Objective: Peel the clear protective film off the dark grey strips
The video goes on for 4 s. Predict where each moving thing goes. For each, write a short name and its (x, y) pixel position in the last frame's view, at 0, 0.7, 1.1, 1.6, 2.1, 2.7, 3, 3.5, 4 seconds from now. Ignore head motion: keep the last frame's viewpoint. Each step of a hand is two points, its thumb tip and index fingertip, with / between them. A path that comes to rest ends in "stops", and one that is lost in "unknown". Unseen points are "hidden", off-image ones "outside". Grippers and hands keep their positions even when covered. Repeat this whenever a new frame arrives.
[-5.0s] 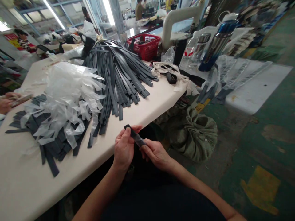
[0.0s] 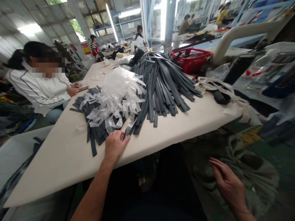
dark grey strip: hidden hidden hidden (177, 91) (177, 153) (166, 150) (161, 154) (164, 162) (172, 160)
clear plastic film sleeve: (128, 127) (138, 129) (140, 131) (141, 130) (154, 127) (149, 116) (146, 114) (145, 117) (151, 126)
dark grey strip: hidden hidden hidden hidden (181, 132) (177, 150) (172, 135) (173, 121) (173, 121)
dark grey strip: hidden hidden hidden hidden (207, 123) (207, 123) (207, 123) (198, 113) (206, 126)
left hand: (128, 137)/(125, 135) (148, 153)/(149, 153) (152, 157)/(152, 160) (149, 149)/(148, 152) (170, 140)/(170, 143) (158, 120)/(161, 118) (153, 123)/(156, 121) (149, 128)/(152, 125) (168, 144)/(165, 142)
right hand: (213, 167)/(209, 162) (144, 150)/(144, 151) (151, 133)/(151, 133) (186, 103)/(186, 105) (181, 178)/(185, 185) (188, 168)/(182, 158) (181, 171)/(171, 167) (190, 119)/(189, 124) (171, 107)/(165, 111)

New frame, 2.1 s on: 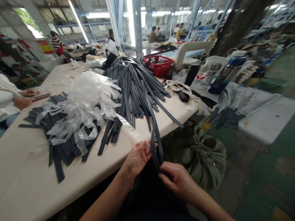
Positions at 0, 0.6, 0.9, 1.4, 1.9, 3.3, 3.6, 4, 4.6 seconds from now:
dark grey strip: (154, 150) (145, 149) (141, 155) (143, 162) (149, 159) (153, 163) (156, 175) (156, 176) (153, 167)
clear plastic film sleeve: (130, 130) (126, 119) (123, 118) (120, 121) (127, 129) (131, 130) (125, 137) (127, 140) (136, 137)
dark grey strip: (156, 130) (155, 148) (149, 134) (148, 121) stops
dark grey strip: (166, 111) (166, 111) (166, 111) (169, 110) (176, 121) stops
left hand: (146, 140)/(147, 142) (135, 121)/(138, 120) (131, 126)/(133, 123) (127, 132)/(128, 128) (144, 144)/(142, 143) (148, 153)/(150, 153) (151, 167)/(154, 166) (160, 178)/(162, 177) (174, 194)/(176, 190)
right hand: (159, 173)/(163, 179) (165, 162)/(160, 153) (159, 166)/(151, 165) (162, 117)/(162, 122) (144, 108)/(139, 112) (156, 173)/(157, 182) (166, 187)/(168, 198) (176, 195)/(176, 207) (177, 198)/(175, 204)

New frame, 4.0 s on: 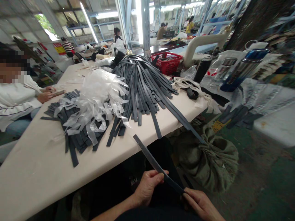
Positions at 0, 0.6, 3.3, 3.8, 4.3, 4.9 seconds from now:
dark grey strip: (161, 171) (158, 162) (151, 151) (153, 151) (158, 154) (150, 168)
clear plastic film sleeve: (134, 135) (142, 133) (144, 139) (146, 144) (151, 146) (143, 159)
left hand: (165, 173)/(167, 172) (179, 188)/(181, 185) (172, 174)/(172, 176) (174, 174)/(174, 177) (170, 162)/(170, 166) (117, 125)/(121, 123)
right hand: (181, 190)/(181, 203) (182, 193)/(180, 200) (182, 198)/(181, 203) (182, 190)/(177, 182) (193, 210)/(188, 191) (192, 195)/(182, 198)

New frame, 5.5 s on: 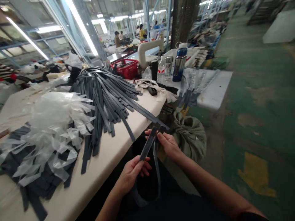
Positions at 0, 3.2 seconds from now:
left hand: (144, 159)/(150, 160) (143, 157)/(147, 151)
right hand: (158, 132)/(148, 131) (163, 119)/(164, 124)

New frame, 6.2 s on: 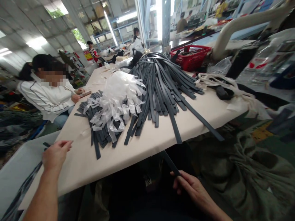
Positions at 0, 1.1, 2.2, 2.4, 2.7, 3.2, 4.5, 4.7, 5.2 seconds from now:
dark grey strip: (177, 173) (194, 171) (159, 145) (157, 148) (159, 148) (170, 134) (181, 155) (184, 172) (177, 167)
clear plastic film sleeve: hidden (132, 99) (141, 128) (143, 130) (143, 130) (144, 135) (150, 132) (149, 135) (150, 133)
left hand: (70, 139)/(69, 146) (141, 104)/(142, 103) (140, 157)/(146, 153) (150, 153)/(155, 155) (155, 156)/(156, 158) (153, 158)/(155, 162) (160, 144)/(160, 147) (157, 141)/(158, 142) (169, 155)/(171, 156)
right hand: (177, 176)/(170, 175) (192, 171)/(184, 170) (153, 148)/(149, 149) (154, 151)/(150, 153) (155, 150)/(151, 152) (166, 136)/(162, 136) (183, 160)/(179, 168) (187, 176)/(185, 184) (181, 174)/(179, 183)

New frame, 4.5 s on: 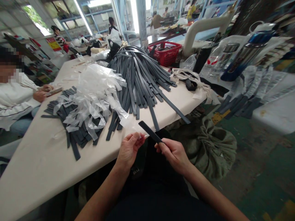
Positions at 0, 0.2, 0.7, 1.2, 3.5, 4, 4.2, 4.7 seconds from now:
dark grey strip: (157, 139) (160, 153) (154, 150) (145, 151) (150, 154) (157, 156) (156, 157) (149, 181)
clear plastic film sleeve: (129, 123) (129, 126) (129, 124) (126, 131) (141, 145) (151, 151) (151, 152) (149, 177)
left hand: (139, 132)/(139, 135) (136, 130)/(137, 132) (147, 141)/(149, 142) (151, 157)/(155, 155) (173, 179)/(175, 173) (123, 129)/(127, 125) (106, 116)/(111, 112) (161, 150)/(163, 146)
right hand: (158, 143)/(156, 151) (162, 156)/(161, 163) (158, 155)/(157, 163) (157, 164)/(160, 175) unknown

